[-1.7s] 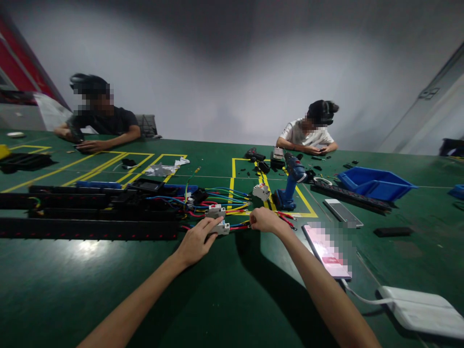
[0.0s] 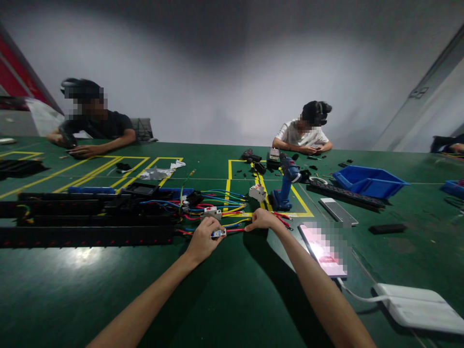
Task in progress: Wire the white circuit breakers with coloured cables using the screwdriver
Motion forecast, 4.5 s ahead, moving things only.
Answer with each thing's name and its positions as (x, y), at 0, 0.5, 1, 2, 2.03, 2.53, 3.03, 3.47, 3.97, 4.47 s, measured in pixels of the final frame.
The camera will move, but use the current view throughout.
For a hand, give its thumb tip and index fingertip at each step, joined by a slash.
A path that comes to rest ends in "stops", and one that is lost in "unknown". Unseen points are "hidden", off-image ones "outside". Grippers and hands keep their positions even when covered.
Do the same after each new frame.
blue cordless screwdriver: (286, 181) (286, 181) (286, 181) (286, 181) (286, 181) (286, 181) (286, 181) (285, 184) (294, 170) (355, 153)
right hand: (247, 230)/(255, 227) (247, 229)/(255, 227) (248, 221)/(256, 221) (300, 177)/(298, 176) (300, 177)/(298, 176) (299, 177)/(296, 175) (299, 176)/(288, 176) (285, 178)/(286, 176) (288, 170)/(296, 167) (319, 164)/(333, 148)

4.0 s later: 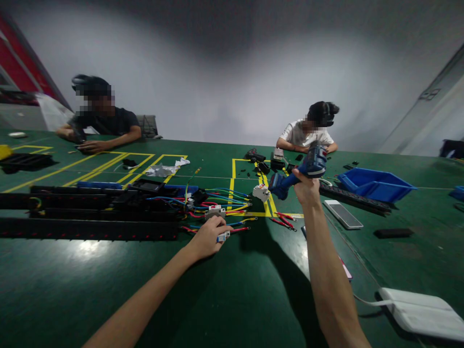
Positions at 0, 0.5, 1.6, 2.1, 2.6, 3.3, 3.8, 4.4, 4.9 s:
blue cordless screwdriver: (301, 171) (371, 156) hidden (231, 271) (222, 297) (217, 303) (221, 298) (223, 296) (226, 296)
right hand: (294, 171)/(303, 168) (331, 166)/(345, 151) unknown

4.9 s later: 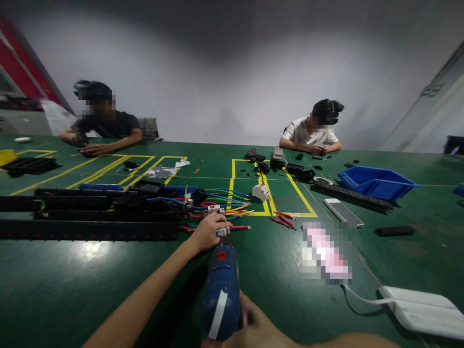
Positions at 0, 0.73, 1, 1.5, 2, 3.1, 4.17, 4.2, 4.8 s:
blue cordless screwdriver: (222, 293) (230, 279) stops
right hand: outside/(210, 291) (205, 344)/(218, 297) (200, 340)/(217, 308) (199, 339)/(213, 315) (201, 344)/(213, 317) (200, 334)/(216, 330) (200, 336)/(217, 330) (200, 337)/(217, 330) (200, 338)/(216, 326)

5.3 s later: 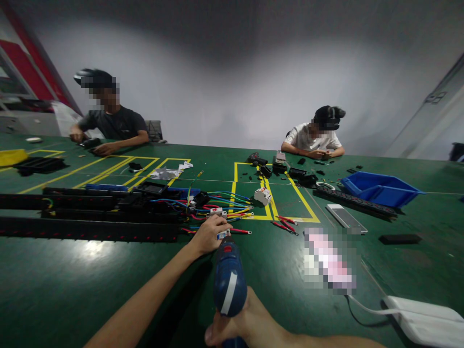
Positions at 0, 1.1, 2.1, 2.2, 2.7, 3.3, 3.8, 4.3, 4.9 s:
right hand: (202, 346)/(219, 330) (203, 340)/(219, 332) (203, 342)/(219, 329) (203, 343)/(220, 330) (202, 346)/(218, 330) outside/(216, 321) (204, 347)/(217, 320) (203, 345)/(218, 331) (203, 340)/(219, 330)

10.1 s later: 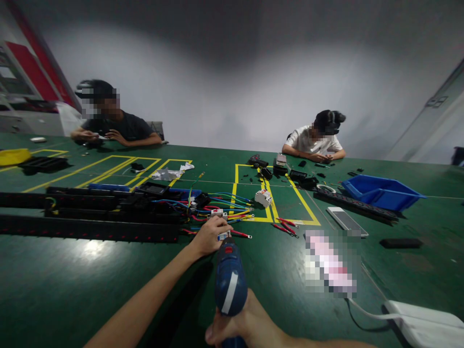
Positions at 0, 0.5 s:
right hand: (202, 337)/(217, 330) (204, 347)/(218, 324)

